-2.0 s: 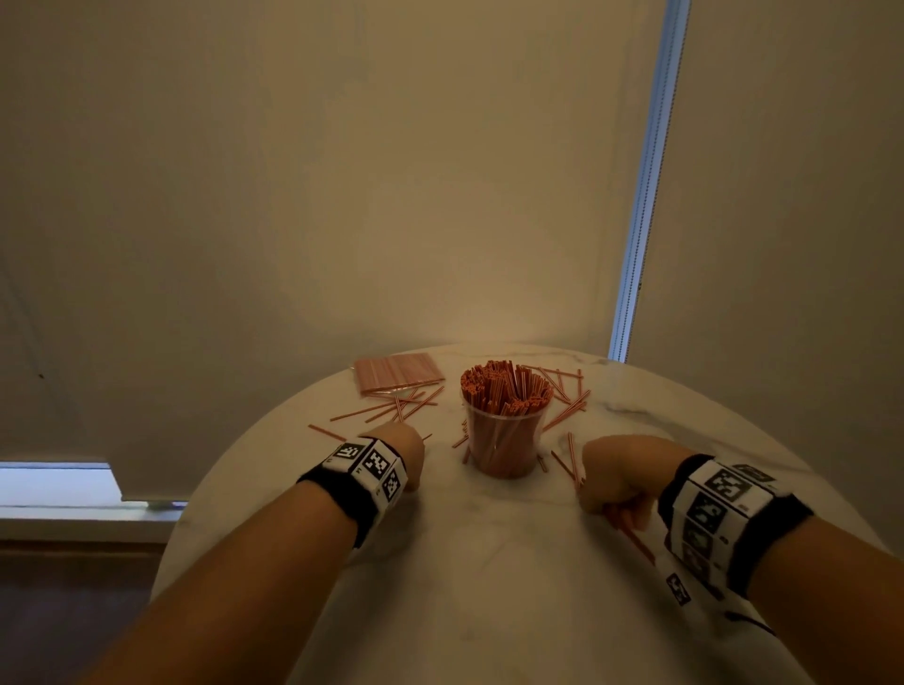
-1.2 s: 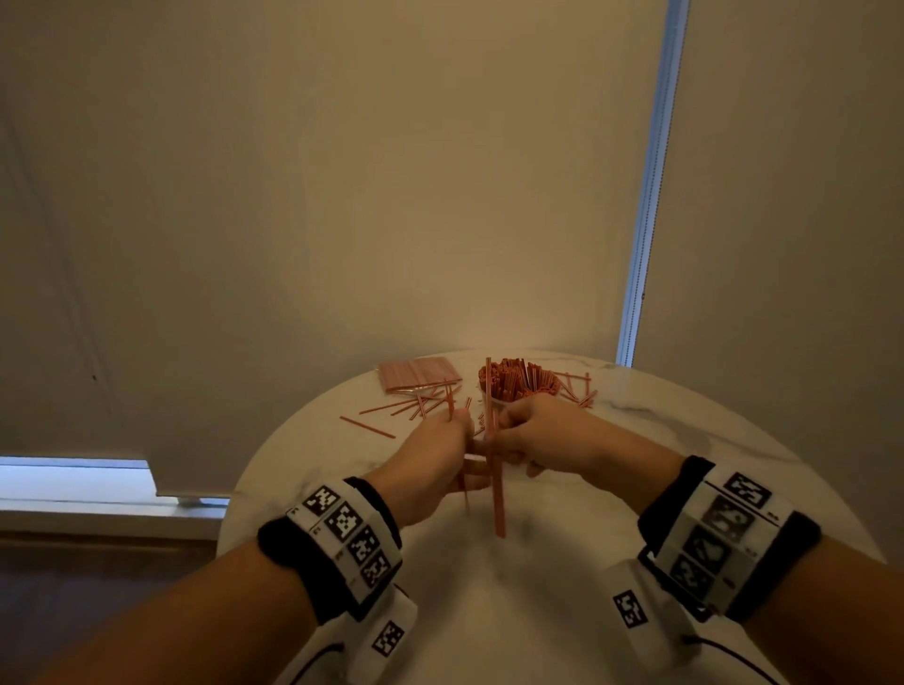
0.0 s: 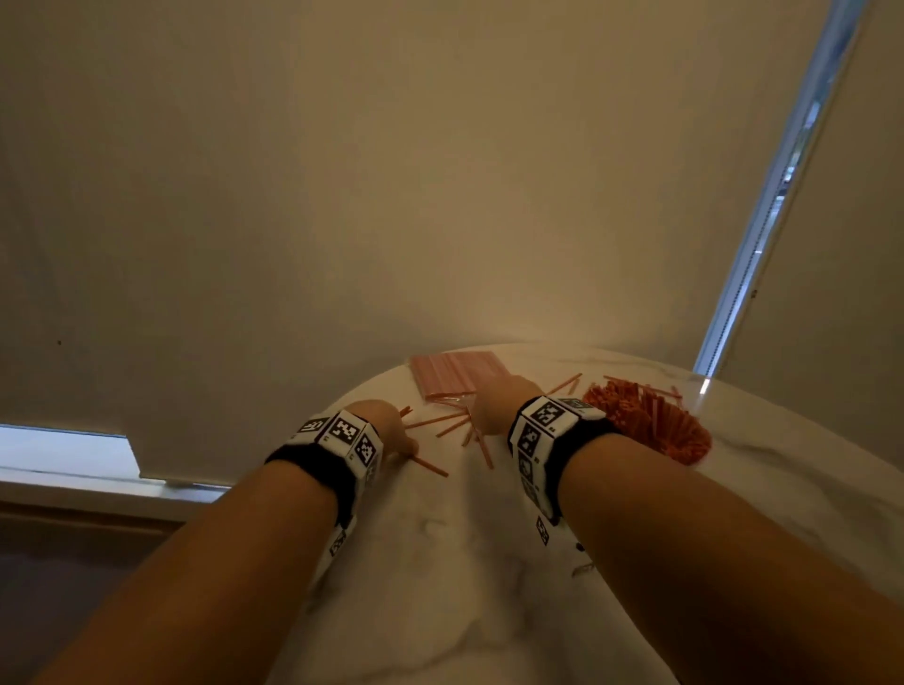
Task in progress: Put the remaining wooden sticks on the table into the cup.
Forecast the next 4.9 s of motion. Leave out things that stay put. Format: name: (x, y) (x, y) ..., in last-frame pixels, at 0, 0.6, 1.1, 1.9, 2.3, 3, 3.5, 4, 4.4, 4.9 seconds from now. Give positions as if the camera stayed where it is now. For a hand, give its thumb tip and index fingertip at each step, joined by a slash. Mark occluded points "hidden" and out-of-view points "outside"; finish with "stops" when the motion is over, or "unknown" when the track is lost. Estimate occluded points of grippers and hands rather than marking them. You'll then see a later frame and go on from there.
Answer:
bunch of red sticks: (395, 431) (398, 444) (402, 468) (449, 527) (473, 491) (568, 371) (629, 421) (583, 336) (631, 327) (655, 389)
left hand: (417, 441)/(384, 438) (407, 452)/(380, 448) (397, 477)/(387, 471) (453, 541)/(447, 537) (487, 489)/(479, 500) (549, 305)/(579, 347) (667, 338)/(667, 377) (553, 268)/(576, 288) (615, 286)/(626, 301) (639, 340)/(632, 392)
right hand: (479, 400)/(485, 393) (478, 401)/(487, 380) (497, 462)/(505, 454) (585, 599)/(583, 577) (599, 599)/(614, 587) (598, 377)/(610, 371) (663, 290)/(632, 304) (600, 368)/(596, 399) (657, 329)/(645, 372) (668, 334)/(661, 373)

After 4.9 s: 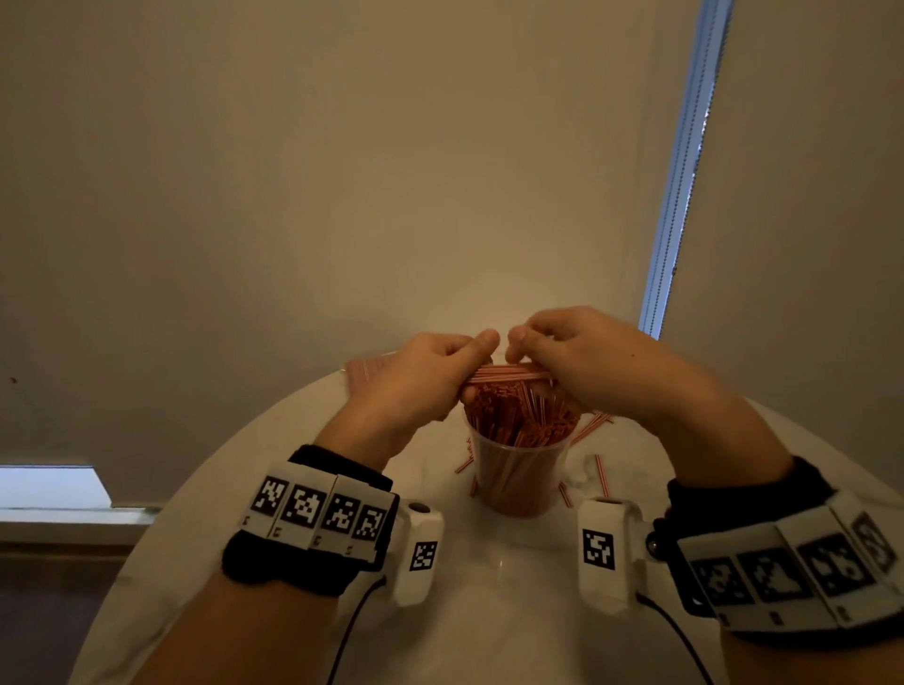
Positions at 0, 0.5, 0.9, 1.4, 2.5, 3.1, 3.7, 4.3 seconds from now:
bunch of red sticks: (506, 373) (531, 331) (527, 390) hidden hidden hidden hidden hidden
bunch of red sticks: hidden hidden hidden hidden (611, 477) (643, 525) (653, 510) (652, 444)
left hand: (492, 326)/(489, 378) (485, 310)/(504, 345) (546, 448)/(500, 369) (551, 441)/(501, 374) (474, 425)/(473, 424) (442, 489)/(432, 471) (448, 532)/(395, 524) (435, 500)/(425, 502)
right hand: (506, 319)/(508, 357) (527, 276)/(527, 322) (517, 379)/(525, 379) (515, 365)/(510, 348) (578, 458)/(594, 461) (629, 517)/(636, 509) (631, 486)/(644, 502) (627, 423)/(636, 431)

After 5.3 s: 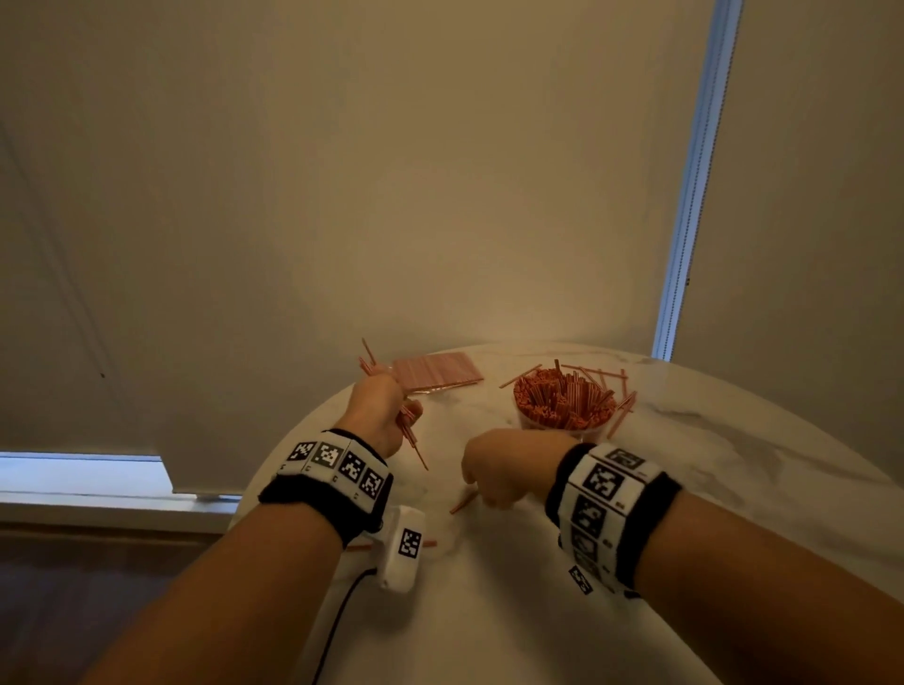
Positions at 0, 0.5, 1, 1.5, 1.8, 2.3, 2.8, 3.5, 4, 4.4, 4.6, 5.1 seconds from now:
bunch of red sticks: (394, 404) (377, 403) (389, 416) (400, 410) (399, 403) (488, 366) (486, 306) (524, 357) (602, 295) (572, 389) hidden hidden
left hand: (390, 388)/(402, 376) (378, 358)/(392, 377) (393, 371)/(405, 390) (406, 364)/(418, 384) (403, 371)/(417, 376) (477, 326)/(501, 334) (478, 262)/(501, 280) (540, 263)/(586, 320) (589, 360)/(551, 322) (577, 428)/(554, 366) (578, 441)/(555, 368) (575, 433)/(555, 387)
right hand: (492, 488)/(482, 480) (467, 491)/(464, 488) (437, 525)/(445, 514) (451, 529)/(454, 520) (476, 486)/(498, 489) (498, 360)/(496, 369) (499, 361)/(512, 352) (541, 296)/(536, 302) (600, 262)/(605, 251) (568, 369)/(556, 375) (562, 361)/(541, 344) (564, 420)/(549, 390)

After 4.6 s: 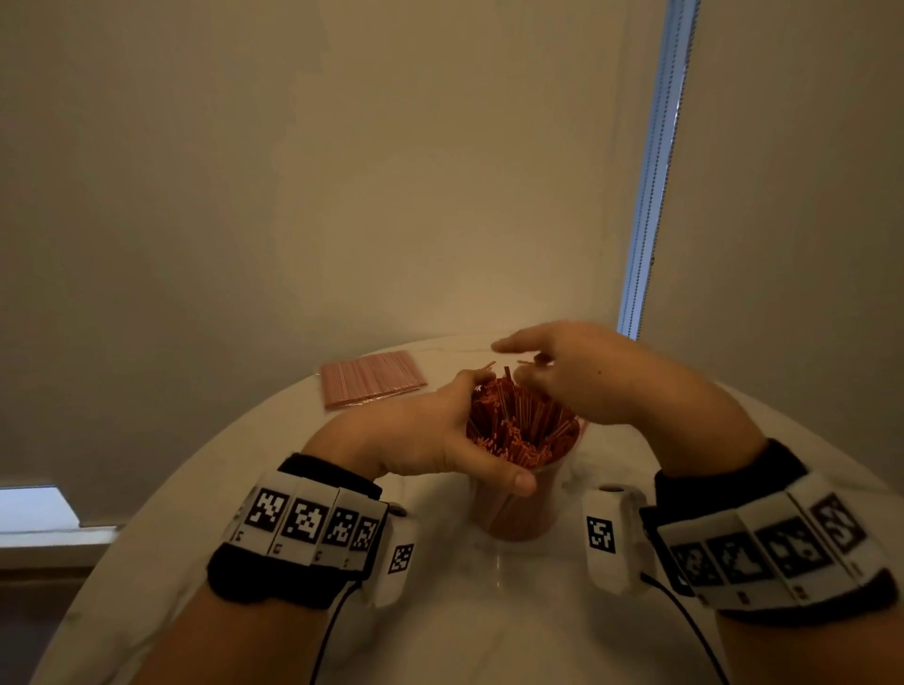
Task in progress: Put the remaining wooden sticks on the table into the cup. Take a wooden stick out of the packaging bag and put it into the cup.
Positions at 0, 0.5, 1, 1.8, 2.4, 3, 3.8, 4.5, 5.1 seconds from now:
bunch of red sticks: (559, 386) (559, 386) (559, 386) (559, 386) (533, 384) (586, 469) (623, 541) (379, 415) (361, 391)
thin red stick: hidden hidden hidden hidden hidden (572, 513) (614, 580) (646, 649) (646, 649)
left hand: (531, 485)/(503, 377) (526, 473)/(502, 403) (525, 472)/(492, 401) (482, 347)/(450, 370) (517, 404)/(479, 394) (440, 465)/(432, 450) (386, 460)/(399, 462) (419, 343)/(406, 369) (351, 321)/(389, 338)
right hand: (508, 373)/(483, 349) (511, 461)/(492, 414) (472, 407)/(482, 397) (583, 366)/(599, 366) (516, 398)/(568, 394) (551, 439)/(554, 432) (596, 501)/(598, 483) (625, 403)/(629, 405) (406, 436)/(442, 435)

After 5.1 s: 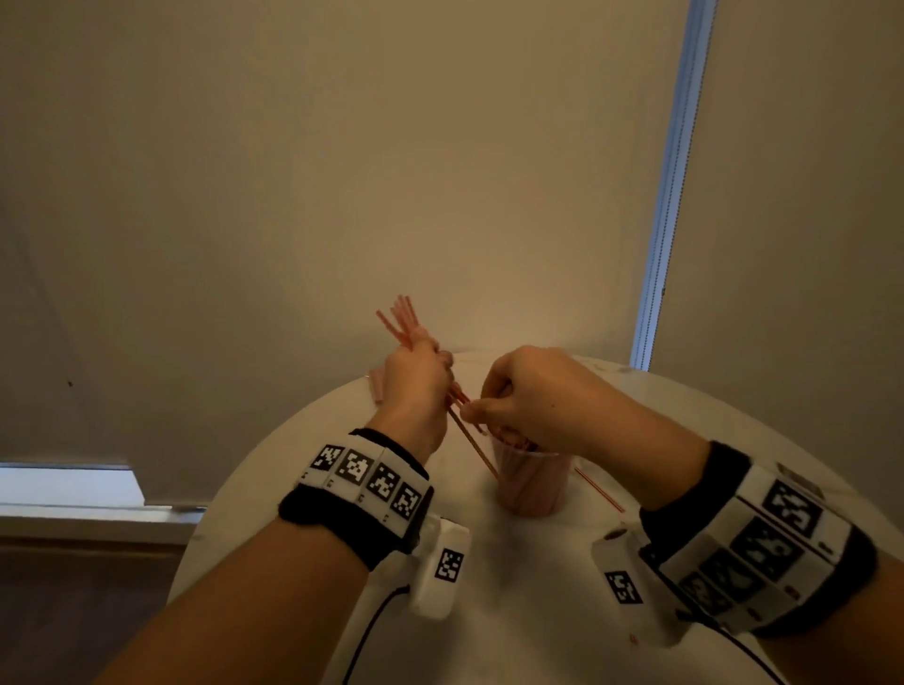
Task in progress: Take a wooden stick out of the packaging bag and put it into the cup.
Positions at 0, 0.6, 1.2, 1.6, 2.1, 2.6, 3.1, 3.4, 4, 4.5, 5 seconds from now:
bunch of red sticks: (438, 370) (442, 376) (450, 337) (487, 345) (505, 366) (532, 326) (533, 405) (534, 401) hidden hidden hidden
thin red stick: (624, 449) (624, 449) (624, 449) (624, 449) (624, 449) (624, 449) (624, 449) (624, 449) (624, 449) (639, 466) (605, 498)
left hand: (415, 330)/(443, 344) (448, 313)/(468, 347) (441, 291)/(458, 323) (520, 334)/(498, 367) (537, 393)/(527, 361) (526, 327)/(527, 368) (543, 460)/(519, 375) (544, 456)/(523, 393) stops
right hand: (457, 410)/(481, 414) (489, 372)/(499, 373) (468, 386)/(474, 395) (553, 264)/(539, 265) (488, 328)/(509, 363) (547, 266)/(559, 266) (526, 386)/(528, 391) (513, 393)/(510, 392) (503, 395)/(507, 395) (640, 474)/(659, 466) (579, 483)/(595, 480)

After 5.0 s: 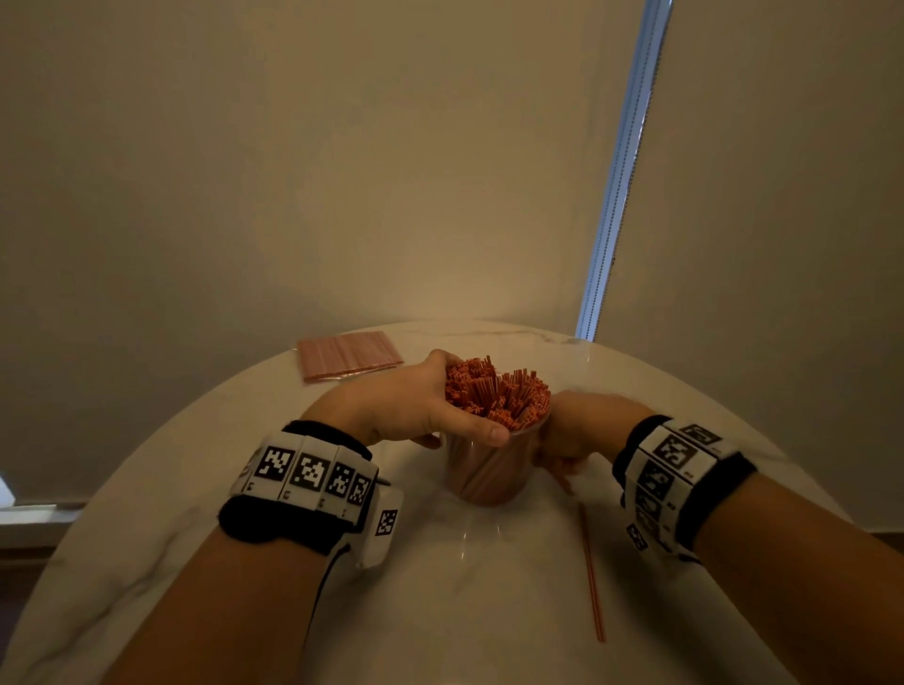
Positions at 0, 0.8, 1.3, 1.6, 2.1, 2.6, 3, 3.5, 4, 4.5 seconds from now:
thin red stick: (561, 476) (603, 465) (581, 276) (515, 384) (500, 369) hidden hidden hidden hidden hidden
thin red stick: (555, 475) (601, 469) (547, 308) (525, 389) (522, 377) (531, 371) stops
thin red stick: (592, 569) (592, 569) (592, 569) (592, 569) (592, 569) (592, 569) (592, 575) (564, 571) (591, 571) (582, 358)
right hand: (533, 461)/(549, 457) (593, 465)/(597, 463) (582, 291)/(565, 305) (519, 371)/(523, 380) (523, 338)/(510, 351) (511, 292)/(506, 311) (561, 508)/(592, 518) (567, 495)/(589, 495) (577, 502)/(587, 505) (606, 296)/(595, 305)

